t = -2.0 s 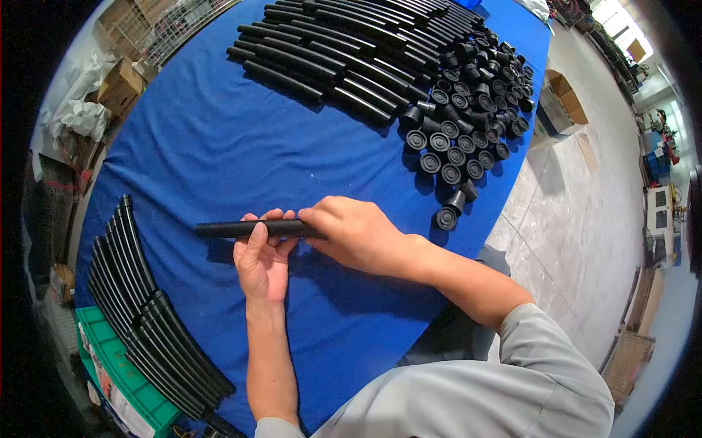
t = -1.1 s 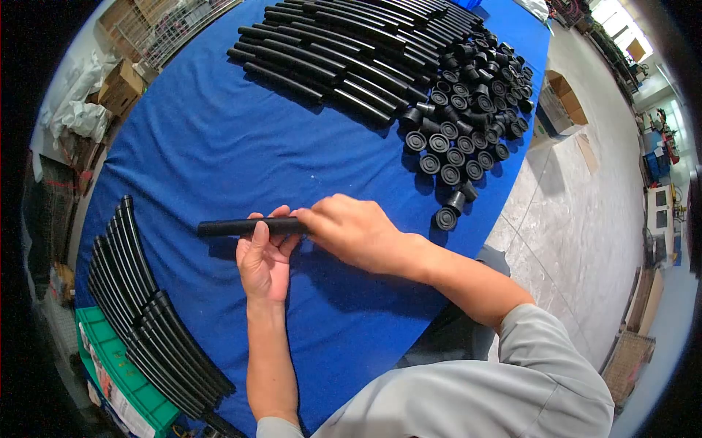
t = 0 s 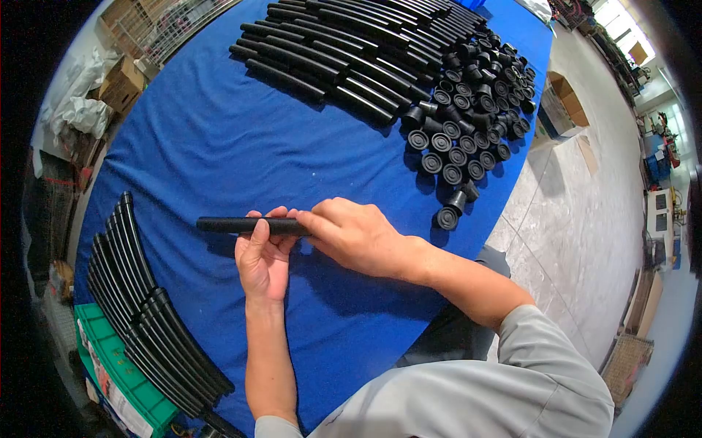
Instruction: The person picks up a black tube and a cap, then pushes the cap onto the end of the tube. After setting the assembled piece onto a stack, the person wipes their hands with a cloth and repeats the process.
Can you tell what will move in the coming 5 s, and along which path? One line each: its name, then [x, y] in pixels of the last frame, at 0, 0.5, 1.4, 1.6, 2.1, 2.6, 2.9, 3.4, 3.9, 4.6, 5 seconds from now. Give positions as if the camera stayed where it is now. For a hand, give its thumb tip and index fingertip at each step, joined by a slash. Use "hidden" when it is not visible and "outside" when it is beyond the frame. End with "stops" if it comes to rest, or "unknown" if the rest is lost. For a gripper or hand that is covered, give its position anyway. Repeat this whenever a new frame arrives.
right hand: [312, 244]/[302, 216] [319, 239]/[311, 214] [317, 243]/[306, 214] [314, 239]/[313, 213] [317, 242]/[311, 219] [314, 243]/[309, 214] [317, 236]/[308, 207] [319, 250]/[314, 223] stops

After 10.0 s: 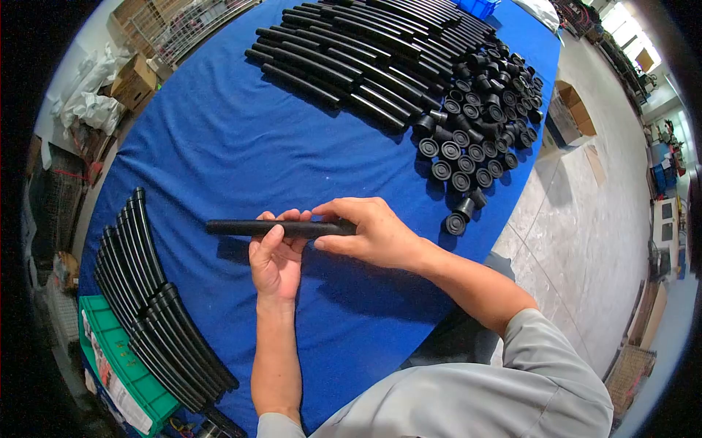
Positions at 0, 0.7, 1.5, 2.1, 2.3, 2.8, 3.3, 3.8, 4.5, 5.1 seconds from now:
black tube with end cap: [282, 228] [283, 229] [272, 233] [288, 284] [296, 303] [161, 349] [164, 352] hidden hidden hidden
left hand: [276, 228]/[270, 215] [272, 225]/[272, 217] [276, 231]/[274, 216] [286, 295]/[265, 269] [307, 312]/[293, 286] [173, 359]/[154, 350] [174, 351]/[153, 342] outside/[339, 362] [608, 363]/[637, 330] [591, 349]/[589, 337]
right hand: [324, 242]/[315, 215] [332, 248]/[318, 220] [329, 249]/[326, 228] [348, 269]/[336, 252] [351, 291]/[330, 268] [326, 265]/[310, 220] [326, 268]/[310, 228] [330, 265]/[316, 232] [335, 283]/[334, 268] [335, 289]/[335, 267]

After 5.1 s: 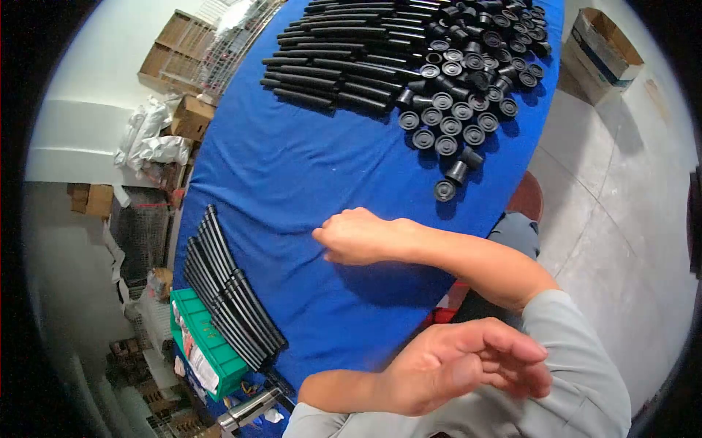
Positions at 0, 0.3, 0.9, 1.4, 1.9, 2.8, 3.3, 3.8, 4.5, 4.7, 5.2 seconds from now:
black tube: [303, 99] [303, 99] [295, 115] [274, 162] [293, 134] [290, 146] [299, 233] [305, 255] [308, 253] [307, 254] [315, 287]
round black cap: [444, 191] [444, 191] [444, 191] [444, 191] [444, 191] [444, 191] hidden hidden [351, 190] stops
left hand: [468, 367]/[542, 348] [352, 253]/[374, 259] [277, 136]/[267, 119] [278, 150]/[253, 152] [284, 124]/[276, 131] [284, 135]/[268, 137] [292, 223]/[283, 213] [297, 250]/[290, 242] [296, 251]/[290, 243] [294, 251]/[290, 245] [304, 289]/[299, 281]
right hand: [331, 259]/[333, 242] [342, 262]/[347, 255] [362, 249]/[362, 243] [359, 247]/[360, 240] [358, 248]/[354, 241] [361, 247]/[357, 242] [423, 206]/[414, 185] [410, 196]/[399, 185] [357, 205]/[325, 178] [335, 214]/[303, 182] [331, 315]/[308, 283]

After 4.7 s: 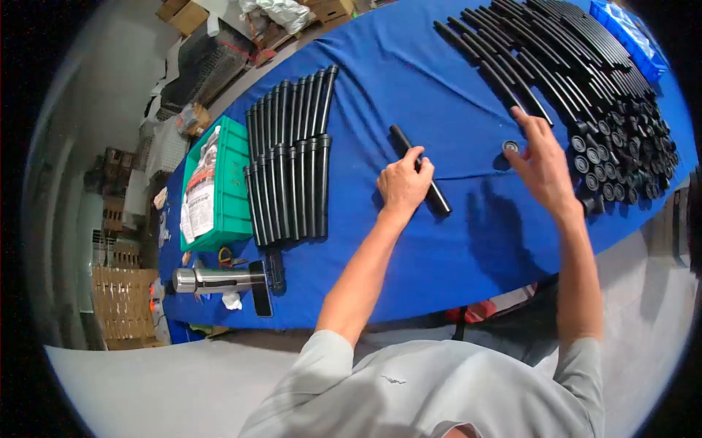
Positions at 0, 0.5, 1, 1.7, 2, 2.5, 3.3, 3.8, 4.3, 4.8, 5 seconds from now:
black tube: [420, 171] [430, 203] [446, 243] [448, 259] [447, 256] [417, 224] [451, 257] [448, 261] [446, 252] [459, 186] [434, 156]
left hand: [424, 158]/[420, 150] [420, 196]/[411, 186] [426, 256]/[416, 233] [425, 272]/[423, 247] [425, 271]/[424, 247] [412, 228]/[409, 209] [429, 272]/[428, 249] [425, 282]/[428, 256] [425, 280]/[426, 259] [450, 185]/[466, 187] [443, 156]/[449, 151]
right hand: [511, 157]/[512, 113] [452, 237]/[439, 193] [459, 265]/[448, 236] [465, 283]/[448, 257] [463, 274]/[449, 254] [460, 266]/[450, 223] [481, 268]/[461, 248] [471, 279]/[458, 258] [464, 272]/[461, 250] [475, 203]/[485, 193] [499, 168]/[509, 153]

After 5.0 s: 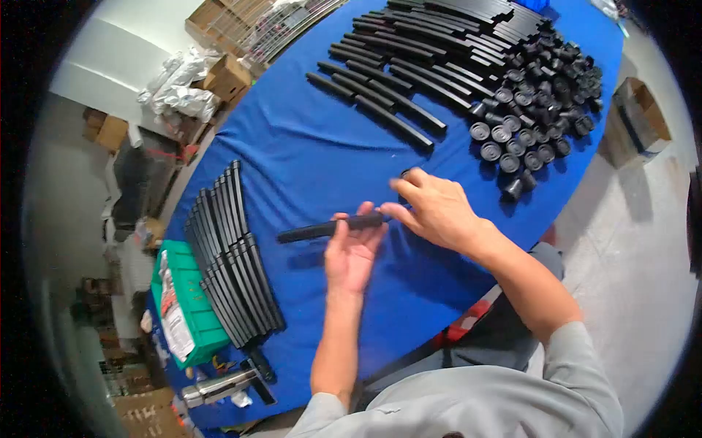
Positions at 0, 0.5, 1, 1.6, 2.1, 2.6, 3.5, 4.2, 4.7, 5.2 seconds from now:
black tube: [331, 228] [324, 204] [322, 205] [323, 209] [322, 207] [332, 203] [340, 203] stops
round black cap: [407, 175] [402, 182] [391, 190] [391, 196] [388, 195] [401, 202] hidden hidden hidden hidden
left hand: [339, 223]/[344, 216] [353, 201]/[337, 189] [345, 200]/[334, 190] [352, 202]/[341, 197] [347, 199]/[339, 197] [359, 203]/[349, 192] [331, 199]/[327, 193] [336, 199]/[333, 193] stops
right hand: [394, 211]/[400, 190] [401, 191]/[398, 174] [378, 202]/[378, 185] [380, 209]/[379, 191] [374, 207]/[372, 189] [375, 215]/[377, 191] [378, 221]/[378, 203] [379, 219]/[373, 194] [377, 217]/[372, 196] [379, 222]/[373, 199]

